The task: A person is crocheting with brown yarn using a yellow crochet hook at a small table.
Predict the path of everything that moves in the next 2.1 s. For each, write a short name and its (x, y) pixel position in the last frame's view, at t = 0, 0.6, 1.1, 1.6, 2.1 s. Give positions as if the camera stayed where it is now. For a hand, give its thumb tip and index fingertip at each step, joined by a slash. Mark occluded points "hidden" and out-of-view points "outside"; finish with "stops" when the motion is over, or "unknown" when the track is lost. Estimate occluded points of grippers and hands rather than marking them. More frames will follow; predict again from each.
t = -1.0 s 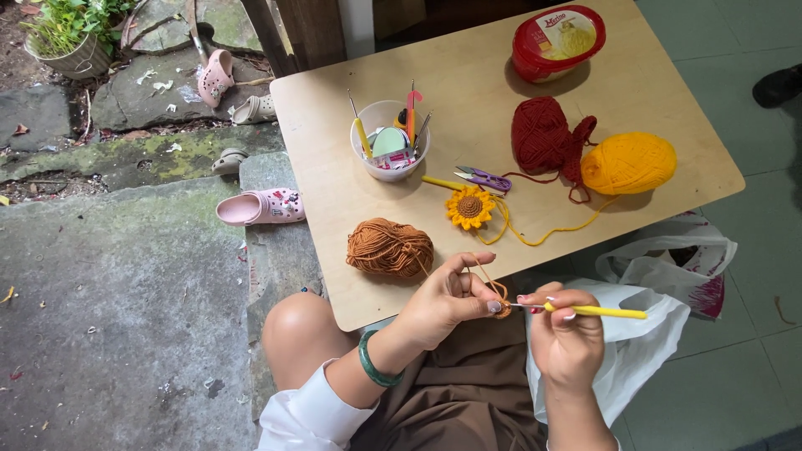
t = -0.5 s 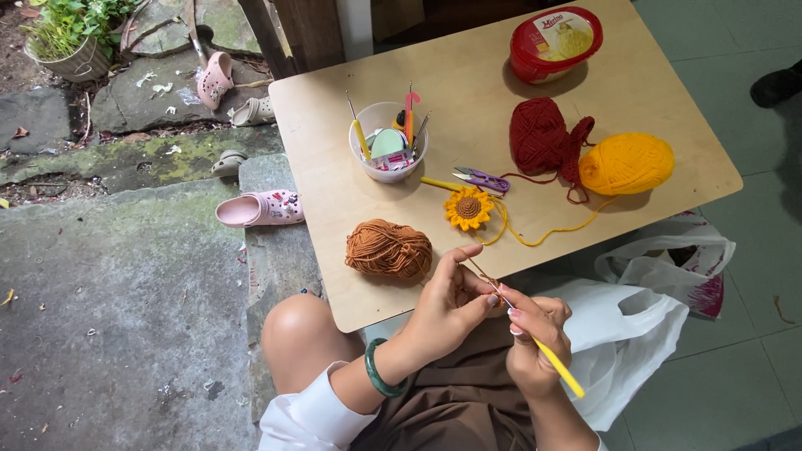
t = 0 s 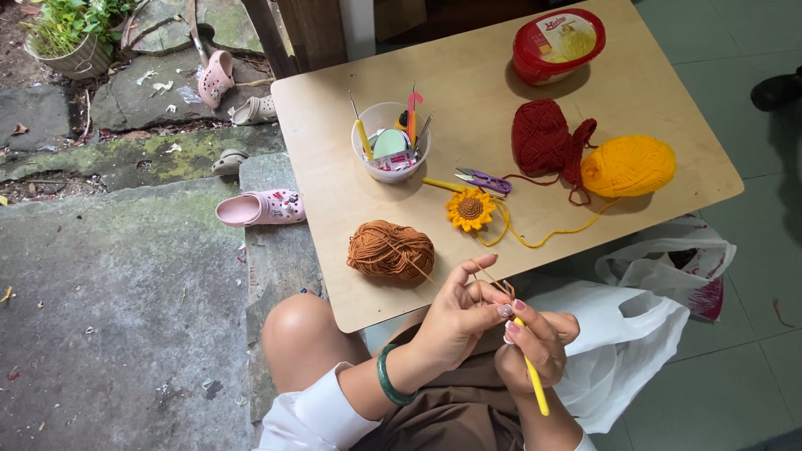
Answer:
yellow crochet hook: (530, 366) (572, 337) (575, 329) (569, 302) (564, 321)
small brown crochet piece: (506, 294) (503, 302) (495, 308) (499, 311) (501, 302)
right hand: (517, 325)/(509, 331) (541, 327)/(541, 323) (542, 321)/(542, 321) (555, 304)/(544, 301) (535, 312)/(530, 303)

